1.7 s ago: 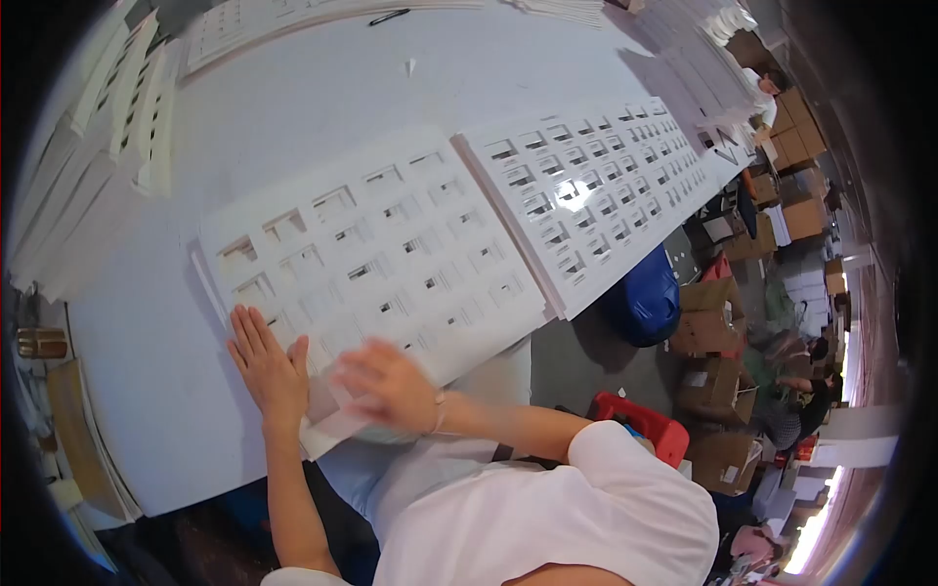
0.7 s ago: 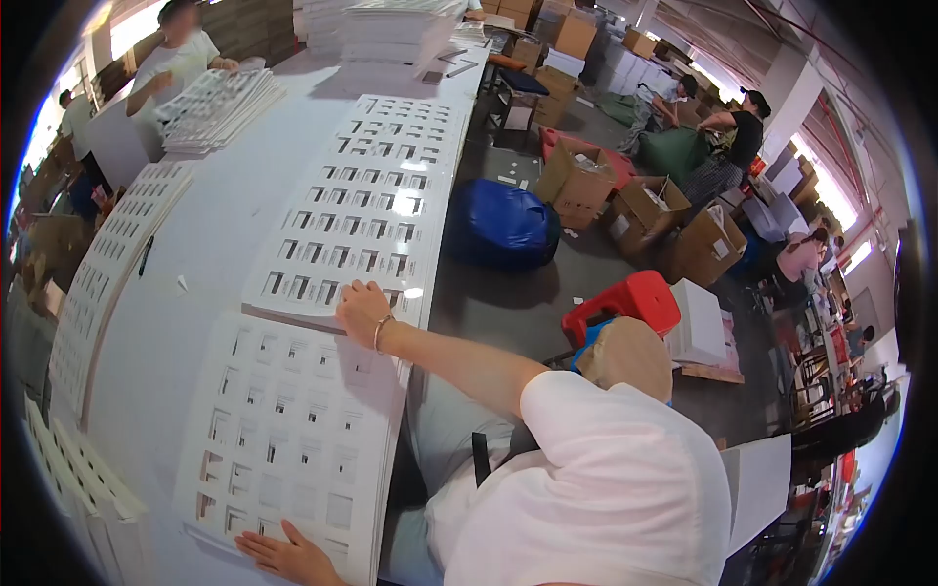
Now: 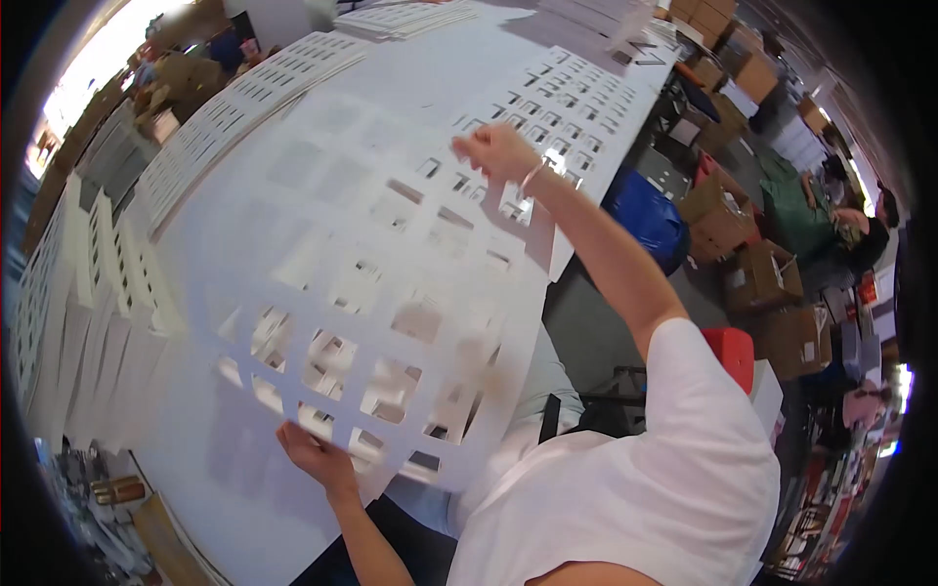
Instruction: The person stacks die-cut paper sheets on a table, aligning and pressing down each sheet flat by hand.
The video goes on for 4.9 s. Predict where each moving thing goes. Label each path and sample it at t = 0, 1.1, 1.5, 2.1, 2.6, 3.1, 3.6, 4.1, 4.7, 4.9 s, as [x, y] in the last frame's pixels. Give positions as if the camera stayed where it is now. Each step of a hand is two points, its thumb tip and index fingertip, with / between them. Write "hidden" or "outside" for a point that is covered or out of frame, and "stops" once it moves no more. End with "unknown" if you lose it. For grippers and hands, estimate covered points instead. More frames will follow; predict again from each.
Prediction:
white die-cut paper sheet: [384, 286] [364, 289] [362, 315] [343, 331] [343, 333] [364, 319] [364, 319] [364, 319] hidden hidden
white die-cut paper sheet: [535, 146] [535, 146] [535, 146] [535, 146] [535, 146] [535, 146] [535, 146] [504, 161] [362, 309] [338, 354]
left hand: [315, 416]/[300, 405] [246, 397]/[260, 392] [260, 381]/[278, 404] [268, 381]/[279, 405] [247, 336]/[205, 332] [304, 379]/[261, 373] [322, 395]/[275, 387] unknown
right hand: [454, 143]/[468, 162] [442, 211]/[453, 210] [441, 226]/[453, 218] [367, 411]/[331, 387] [385, 483]/[339, 466] [391, 482]/[346, 466] [461, 232]/[465, 212] [493, 191]/[498, 194] [448, 170]/[454, 189] [426, 233]/[434, 242]

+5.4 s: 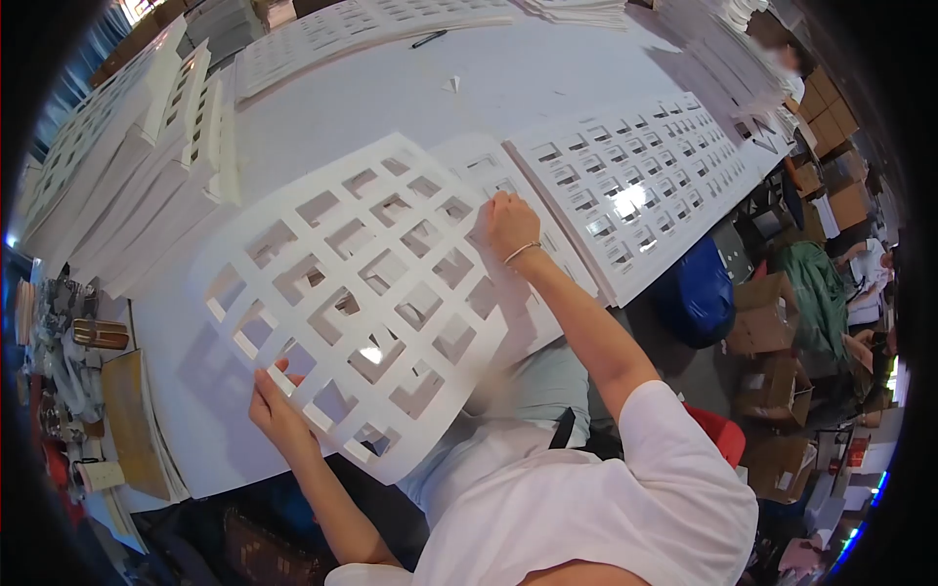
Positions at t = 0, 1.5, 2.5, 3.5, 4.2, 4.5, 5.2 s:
white die-cut paper sheet: [359, 293] [449, 271] [449, 271] [449, 271] hidden hidden hidden
white die-cut paper sheet: [616, 198] [616, 198] [616, 198] [615, 179] [413, 271] [379, 284] [376, 267]
left hand: [254, 371]/[282, 364] [320, 257]/[289, 231] [364, 315]/[321, 295] [363, 317]/[318, 294] [333, 347]/[314, 332] [253, 362]/[288, 354] [239, 369]/[270, 356]
right hand: [488, 203]/[497, 208] [391, 429]/[363, 402] [561, 222]/[584, 201] [624, 189]/[627, 187] [543, 188]/[547, 207] [505, 210]/[514, 218] [533, 189]/[536, 200]

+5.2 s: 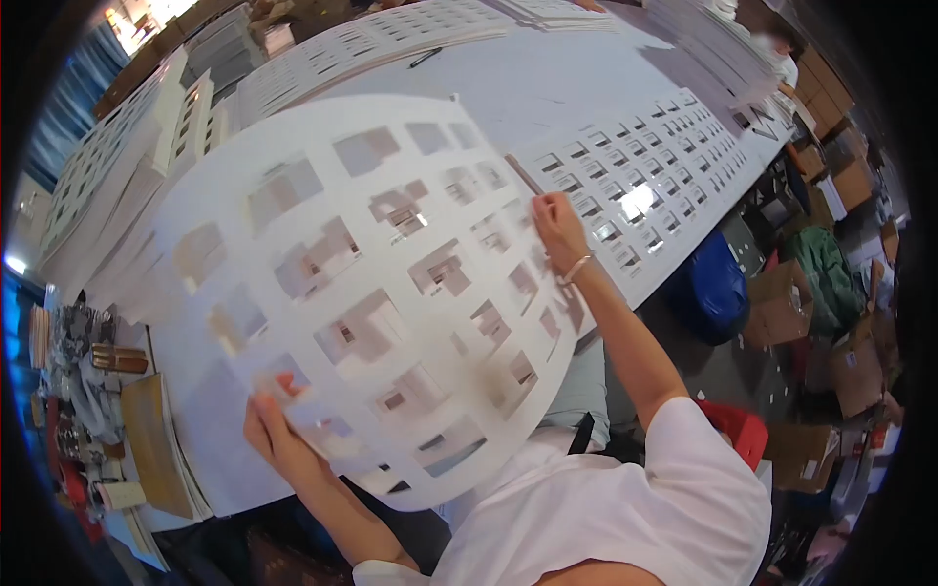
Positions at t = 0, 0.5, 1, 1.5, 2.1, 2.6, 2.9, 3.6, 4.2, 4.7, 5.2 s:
white die-cut paper sheet: [388, 286] [446, 275] [430, 275] [437, 280] [453, 277] [453, 277] [453, 277] hidden hidden hidden hidden
white die-cut paper sheet: [623, 198] [623, 198] [623, 198] [623, 198] [623, 198] [623, 198] [624, 187] [468, 198] [472, 242] [430, 281] [435, 274]
left hand: [259, 387]/[289, 374] [329, 334]/[338, 354] [338, 336]/[345, 353] [320, 292]/[288, 280] [383, 328]/[336, 308] [393, 342]/[342, 323] [393, 343]/[341, 326] [366, 352]/[364, 334] [390, 316]/[395, 313] [336, 342]/[340, 349] [346, 343]/[340, 348]
right hand: [536, 200]/[540, 210] [548, 201]/[556, 209] [441, 396]/[416, 373] [432, 435]/[394, 406] [436, 434]/[405, 405] [581, 234]/[591, 225] [591, 230]/[596, 227] [588, 139]/[593, 160] [564, 200]/[570, 205] [542, 208]/[552, 215] [550, 211]/[563, 213]

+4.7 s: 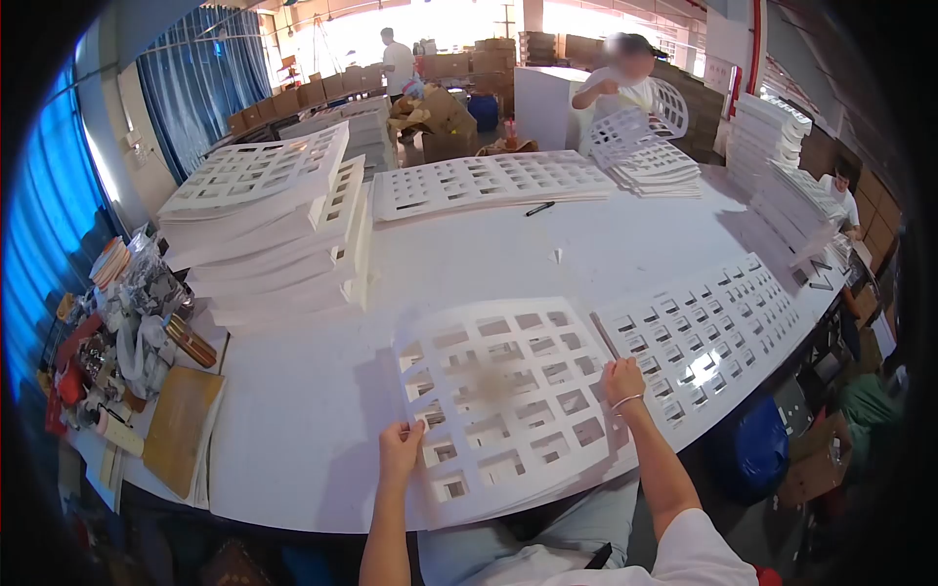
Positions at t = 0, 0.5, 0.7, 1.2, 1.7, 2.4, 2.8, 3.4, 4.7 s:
white die-cut paper sheet: [682, 352] [682, 352] [682, 352] [682, 352] [682, 352] [682, 352] [682, 352] [682, 352] [550, 395]
left hand: [420, 422]/[419, 430] [428, 426]/[418, 430] [427, 427]/[417, 432] [426, 426]/[416, 430] [425, 419]/[414, 424] [439, 365]/[410, 344] [449, 437]/[419, 407] unknown
right hand: [612, 361]/[618, 369] [617, 365]/[628, 368] [612, 371]/[621, 359] [461, 514]/[444, 477] [455, 521]/[437, 488] [449, 519]/[434, 484] [459, 517]/[446, 483] [635, 385]/[644, 378] [646, 360]/[658, 360]

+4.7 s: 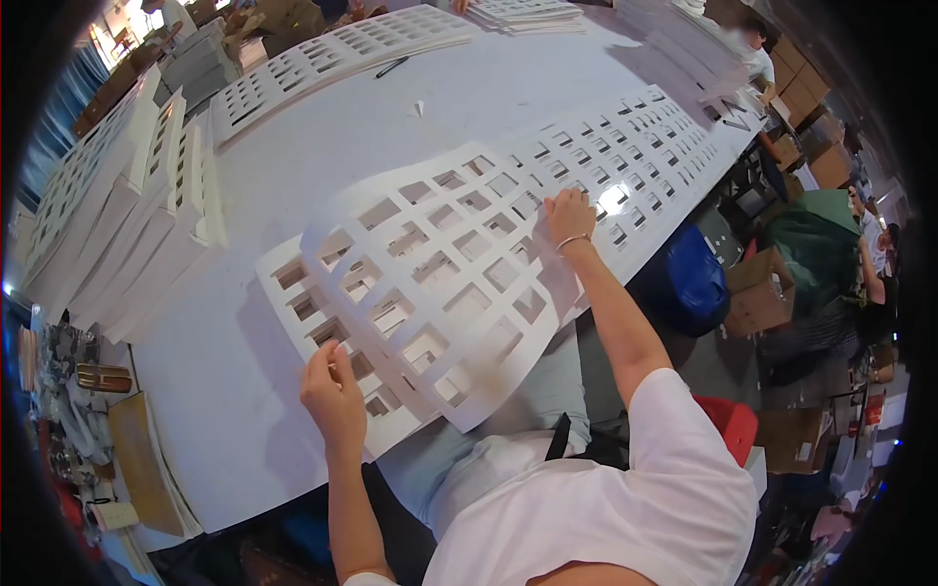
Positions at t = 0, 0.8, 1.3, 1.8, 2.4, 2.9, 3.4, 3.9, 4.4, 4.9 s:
white die-cut paper sheet: [437, 271] [419, 265] [400, 291] [405, 291] [415, 286] [415, 286] [415, 286] [415, 286] hidden hidden
white die-cut paper sheet: [601, 183] [601, 183] [601, 183] [601, 183] [601, 183] [601, 183] [601, 183] [572, 169] [403, 282] [366, 300]
left hand: [345, 352]/[333, 342] [305, 330]/[312, 341] [310, 337]/[315, 349] [295, 301]/[261, 290] [318, 284]/[280, 272] [355, 338]/[308, 316] [351, 338]/[307, 317] [352, 340]/[307, 319] [325, 353]/[309, 341] [279, 372]/[302, 373]
right hand: [548, 201]/[562, 200] [521, 193]/[526, 206] [425, 313]/[414, 283] [396, 446]/[357, 423] [387, 448]/[361, 420] [457, 313]/[454, 298] [544, 234]/[558, 225] [582, 174]/[583, 178] [516, 201]/[525, 216] [478, 216]/[490, 217]

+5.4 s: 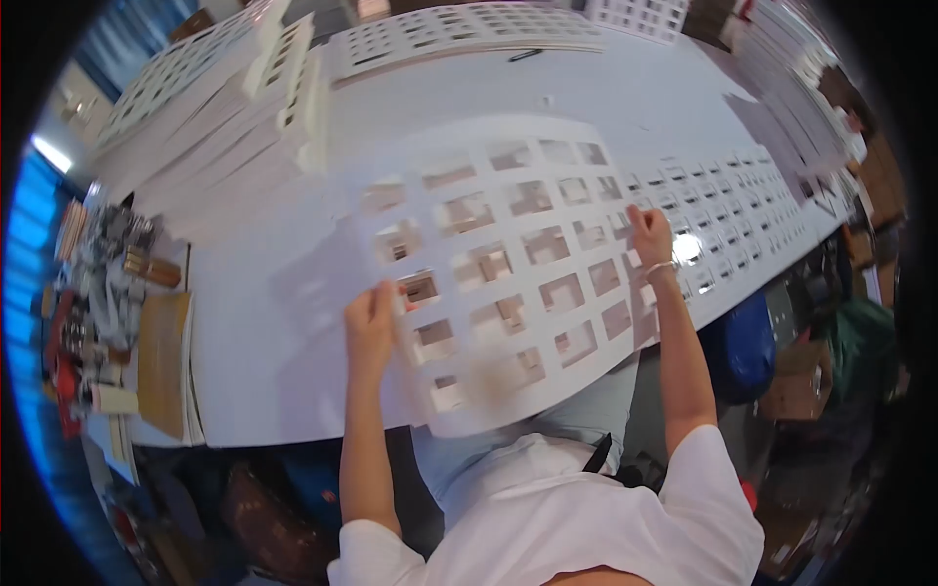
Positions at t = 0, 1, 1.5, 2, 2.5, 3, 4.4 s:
white die-cut paper sheet: [692, 234] [692, 234] [692, 234] [692, 234] [692, 234] [684, 218] [536, 232]
left hand: [382, 282]/[398, 296] [398, 280]/[382, 288] [417, 223]/[381, 200] [439, 305]/[401, 270] unknown
right hand: [627, 208]/[636, 225] [447, 411]/[420, 377] [438, 411]/[418, 371] [444, 412]/[433, 378] [644, 258]/[656, 245] [647, 256]/[651, 258] [643, 224]/[650, 233]

